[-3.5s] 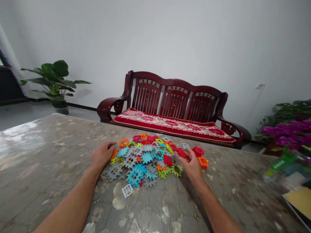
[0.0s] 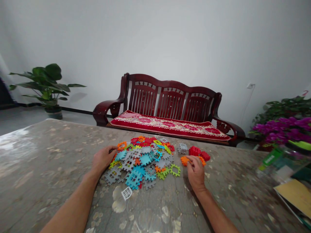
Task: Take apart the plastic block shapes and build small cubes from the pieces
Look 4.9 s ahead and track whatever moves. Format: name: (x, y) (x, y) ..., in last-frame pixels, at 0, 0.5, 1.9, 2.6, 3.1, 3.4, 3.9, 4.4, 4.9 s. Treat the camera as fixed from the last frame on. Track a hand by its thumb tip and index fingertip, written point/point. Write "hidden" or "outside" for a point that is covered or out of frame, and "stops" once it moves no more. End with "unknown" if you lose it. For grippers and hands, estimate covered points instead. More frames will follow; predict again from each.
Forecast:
gray square block piece: (167, 157) (170, 161) (170, 161) (165, 169) (169, 165) (170, 163) (172, 162) (167, 160) (163, 164)
gray lattice block piece: hidden hidden hidden hidden (161, 158) (161, 161) (163, 160) (155, 158) (151, 164)
left hand: (115, 150)/(117, 149) (119, 150)/(121, 149) (119, 151)/(122, 150) (119, 151)/(121, 150) (119, 151)/(121, 150) (119, 151)/(121, 150) (120, 148)/(121, 147) (140, 150)/(142, 150) (150, 160)/(152, 160)
right hand: (189, 162)/(186, 158) (169, 164)/(168, 158) (169, 162)/(170, 163) (167, 172)/(165, 172) (169, 166)/(170, 166) (168, 164)/(171, 165) (168, 162)/(173, 163) (163, 161)/(165, 162) (159, 165)/(162, 165)

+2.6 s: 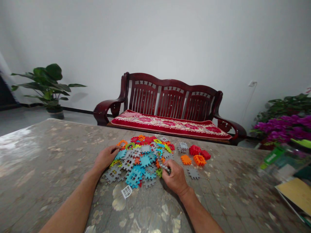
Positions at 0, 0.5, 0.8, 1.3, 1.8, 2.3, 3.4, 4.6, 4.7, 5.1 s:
gray square block piece: (165, 168) (169, 163) (170, 161) (172, 160) (167, 159) (163, 163) (170, 159) stops
gray lattice block piece: hidden (161, 157) (161, 160) (163, 158) (155, 157) (151, 162) (148, 159) (148, 167) stops
left hand: (119, 150)/(122, 149) (119, 150)/(122, 149) (119, 150)/(122, 149) (120, 147)/(121, 145) (139, 149)/(141, 149) (150, 158)/(152, 159) (144, 151)/(146, 150) (144, 147)/(144, 148) (144, 144)/(146, 142) (114, 140)/(115, 138)
right hand: (167, 171)/(165, 170) (169, 164)/(170, 165) (168, 163)/(171, 163) (168, 160)/(173, 162) (163, 160)/(165, 160) (159, 164)/(162, 164) (172, 157)/(170, 157) (172, 158)/(170, 154) stops

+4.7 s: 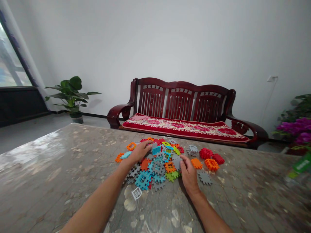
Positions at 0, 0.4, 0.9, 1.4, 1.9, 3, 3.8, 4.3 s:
gray square block piece: (177, 162) (177, 163) (177, 164) hidden hidden (178, 164) (190, 152) (193, 145)
left hand: (153, 146)/(154, 144) (124, 142)/(126, 140) (126, 152)/(129, 151) stops
right hand: (182, 161)/(179, 156) (182, 162)/(180, 156) (182, 164)/(179, 158) (172, 164)/(165, 152) (167, 163)/(158, 151) (182, 170)/(182, 154) (191, 159)/(193, 145) (199, 150)/(195, 137)

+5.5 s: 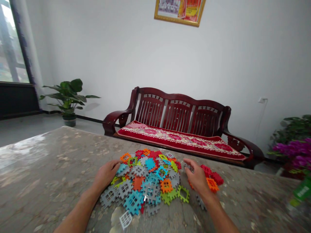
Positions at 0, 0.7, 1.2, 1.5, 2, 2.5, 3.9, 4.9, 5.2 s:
gray square block piece: hidden hidden hidden hidden (172, 175) (175, 178) (170, 181) (204, 198) (204, 200)
right hand: (187, 167)/(183, 160) (177, 184)/(174, 177) (175, 185)/(171, 178) (173, 185)/(169, 181) (169, 190)/(164, 187) (177, 181)/(175, 174) (170, 188)/(171, 173) (212, 206)/(201, 189) (211, 210)/(199, 192)

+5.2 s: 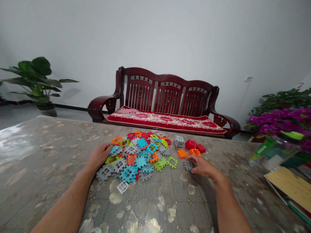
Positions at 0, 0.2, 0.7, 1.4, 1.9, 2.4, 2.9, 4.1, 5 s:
left hand: (112, 147)/(115, 146) (112, 147)/(115, 146) (112, 146)/(115, 145) (111, 146)/(114, 146) (112, 146)/(115, 146) (114, 145)/(117, 143) (115, 146)/(118, 145) (121, 147)/(123, 141) (121, 146)/(124, 143)
right hand: (194, 171)/(185, 160) (193, 170)/(184, 160) (184, 164)/(178, 155) (160, 162)/(152, 154) (157, 163)/(147, 158) (159, 161)/(153, 159) (165, 154)/(164, 148) (165, 155)/(163, 148) (172, 155)/(170, 148)

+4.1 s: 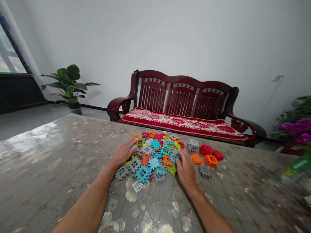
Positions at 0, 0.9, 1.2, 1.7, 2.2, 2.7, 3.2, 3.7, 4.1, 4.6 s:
orange lattice block piece: (168, 161) (168, 161) (168, 161) (168, 161) (167, 160) (168, 158) (175, 153) (177, 156) (177, 156) (206, 152)
right hand: (179, 159)/(177, 151) (186, 159)/(184, 151) (184, 159)/(182, 151) (176, 158)/(173, 152) (170, 167)/(166, 159) (171, 160)/(168, 158) (179, 158)/(175, 153) (176, 159)/(180, 149) (177, 159)/(181, 148) (205, 154)/(213, 148)

